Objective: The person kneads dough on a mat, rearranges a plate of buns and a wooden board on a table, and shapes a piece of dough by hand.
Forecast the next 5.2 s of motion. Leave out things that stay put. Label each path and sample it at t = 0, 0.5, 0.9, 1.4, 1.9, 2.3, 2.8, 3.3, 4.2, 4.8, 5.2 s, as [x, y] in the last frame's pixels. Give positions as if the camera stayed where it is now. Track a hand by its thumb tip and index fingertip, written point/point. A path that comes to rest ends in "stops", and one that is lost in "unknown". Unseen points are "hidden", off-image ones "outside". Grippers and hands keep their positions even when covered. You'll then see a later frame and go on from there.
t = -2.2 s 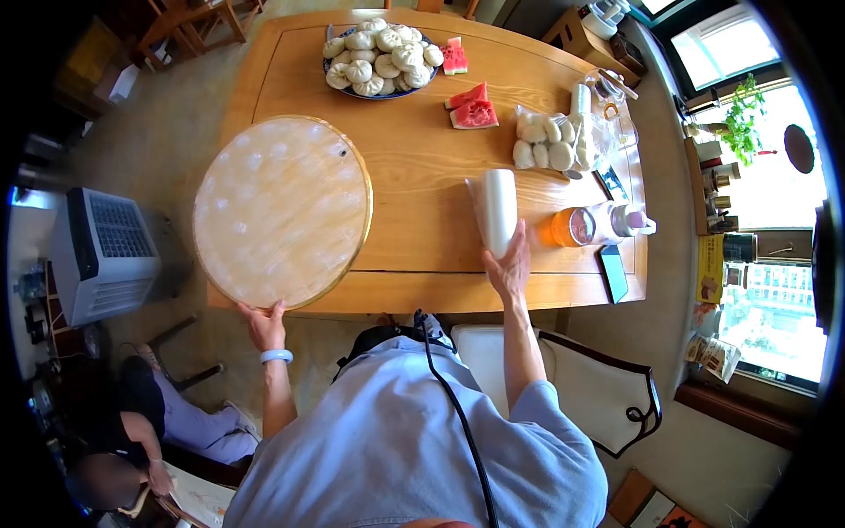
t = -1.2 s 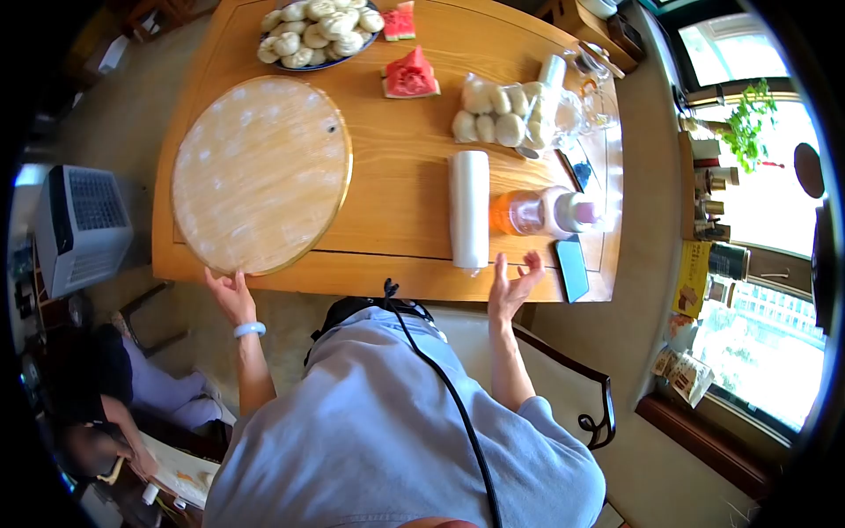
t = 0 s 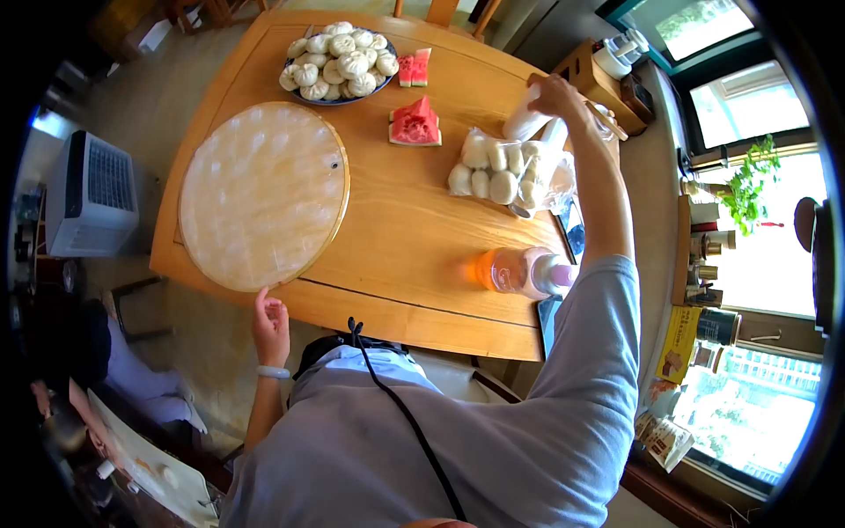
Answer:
clear bottle of tea with purple lid: [526, 272] [526, 272] [525, 272] [555, 257] [576, 255] stops
piece of white dough: hidden hidden hidden hidden hidden hidden [201, 495] [201, 495] [167, 465] [186, 479] [281, 461]
left hand: [282, 306]/[268, 287] [294, 287]/[283, 267] [298, 296]/[292, 275] [289, 302]/[281, 282] [264, 293]/[256, 283] [303, 312]/[297, 310] [332, 356]/[321, 351] [326, 389]/[321, 387] [160, 446]/[155, 459] [189, 473]/[178, 466] [274, 426]/[260, 405]
right hand: [533, 105]/[527, 79] [573, 130]/[580, 107] [549, 292]/[570, 264] [598, 256]/[603, 266] [623, 252]/[648, 260] [367, 286]/[352, 274] [355, 344]/[340, 339] [337, 372]/[322, 369] [336, 322]/[330, 316] [277, 378]/[267, 359] [267, 386]/[257, 380]

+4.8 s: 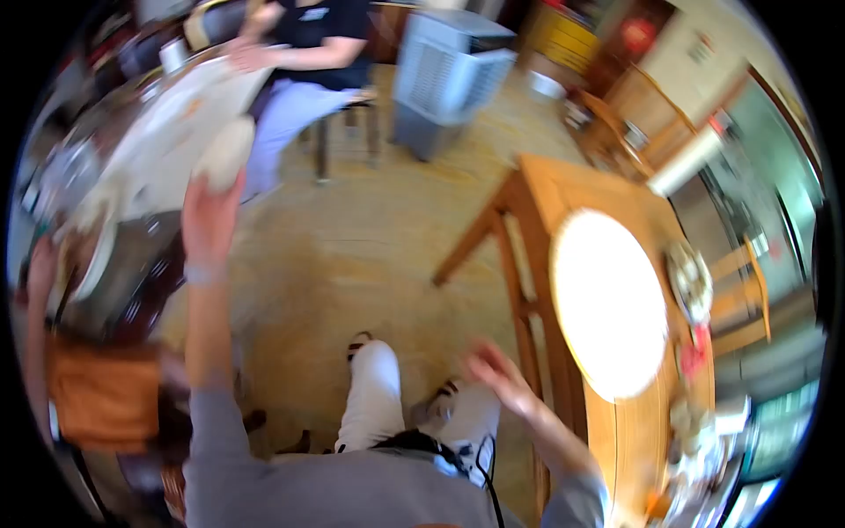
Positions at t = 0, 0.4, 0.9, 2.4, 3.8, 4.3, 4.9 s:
piece of white dough: [224, 153] [582, 454] [536, 440] [461, 489] [476, 467] [554, 492] [453, 497]
left hand: [198, 178]/[210, 153] [471, 401]/[491, 362] [499, 377]/[493, 355] [486, 440]/[484, 399] [472, 406]/[474, 377] [477, 413]/[488, 377] [181, 333]/[167, 309]
right hand: [470, 368]/[467, 341] [522, 363]/[504, 342] [505, 382]/[509, 351] [496, 432]/[496, 381] [480, 422]/[493, 368] [483, 418]/[485, 398] [498, 417]/[477, 397]

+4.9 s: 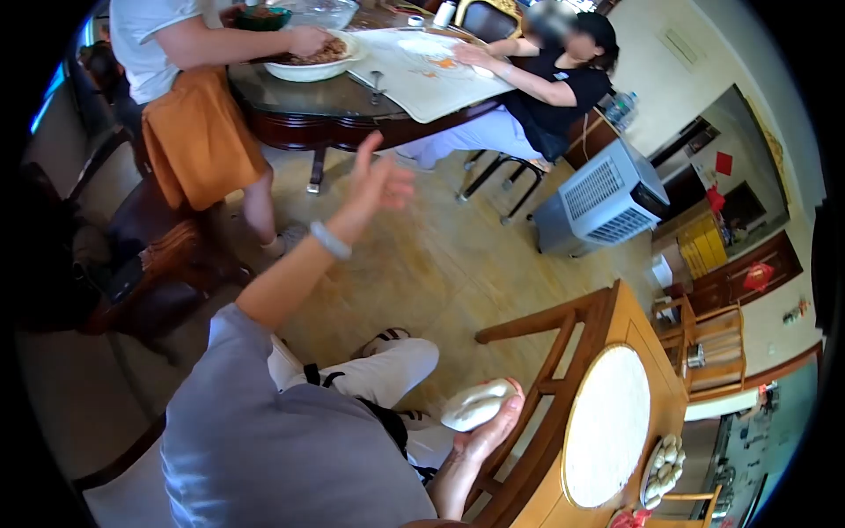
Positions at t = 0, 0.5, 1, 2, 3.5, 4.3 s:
piece of white dough: [477, 405] [469, 396] [456, 375] [467, 367] [475, 402] [480, 411]
left hand: [390, 155]/[378, 139] [385, 147]/[396, 150] [473, 330]/[494, 359] [466, 336]/[478, 359] [485, 411]/[495, 394] [494, 419]/[511, 394]
right hand: [521, 398]/[509, 381] [518, 384]/[499, 366] [490, 359]/[485, 348] [468, 356]/[478, 346] [504, 402]/[511, 372] [520, 410]/[512, 375]

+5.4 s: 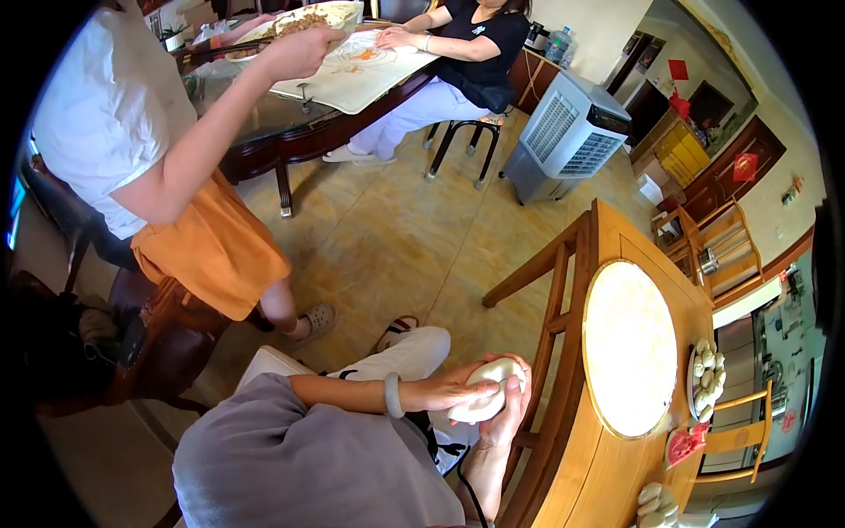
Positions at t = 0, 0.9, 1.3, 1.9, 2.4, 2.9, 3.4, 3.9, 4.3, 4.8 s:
piece of white dough: [487, 389] [507, 418] [527, 426] [529, 442] [519, 439] [525, 456] [507, 445] [496, 429] [485, 415] [467, 379]
left hand: [498, 385]/[510, 365] [511, 417]/[522, 398] [515, 453]/[535, 401] [516, 427]/[530, 411] [508, 419]/[521, 408] [554, 452]/[584, 451] [517, 427]/[529, 414] [505, 410]/[520, 410] [498, 378]/[513, 391] [476, 343]/[495, 357]
right hand: [514, 377]/[510, 355] [529, 412]/[543, 387] [545, 417]/[554, 398] [560, 443]/[560, 419] [549, 445]/[543, 421] [532, 468]/[526, 444] [525, 443]/[538, 419] [511, 416]/[525, 390] [529, 401]/[507, 378] [510, 354]/[494, 337]

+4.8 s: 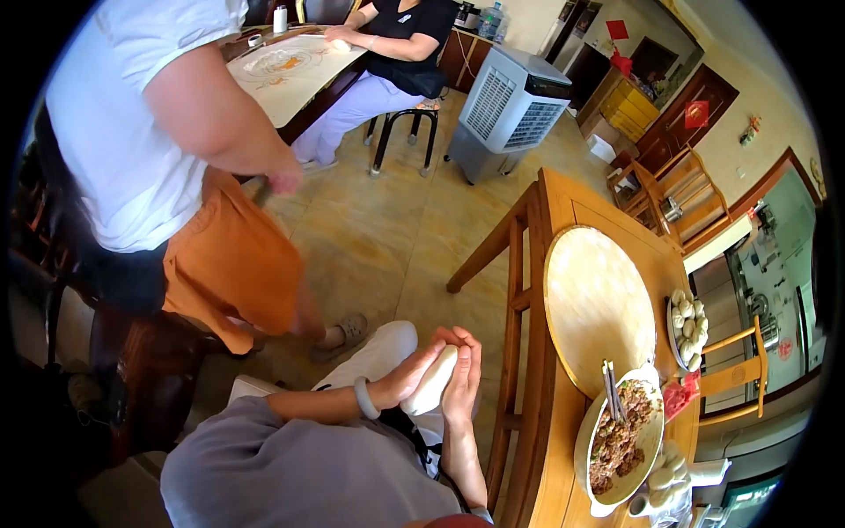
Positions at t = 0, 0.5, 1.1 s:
piece of white dough: [432, 379] [432, 361] [413, 325]
left hand: [434, 340]/[458, 350] [424, 324]/[449, 331] [402, 285]/[430, 305]
right hand: [469, 348]/[451, 332] [452, 344]/[444, 329] [476, 353]/[476, 336]

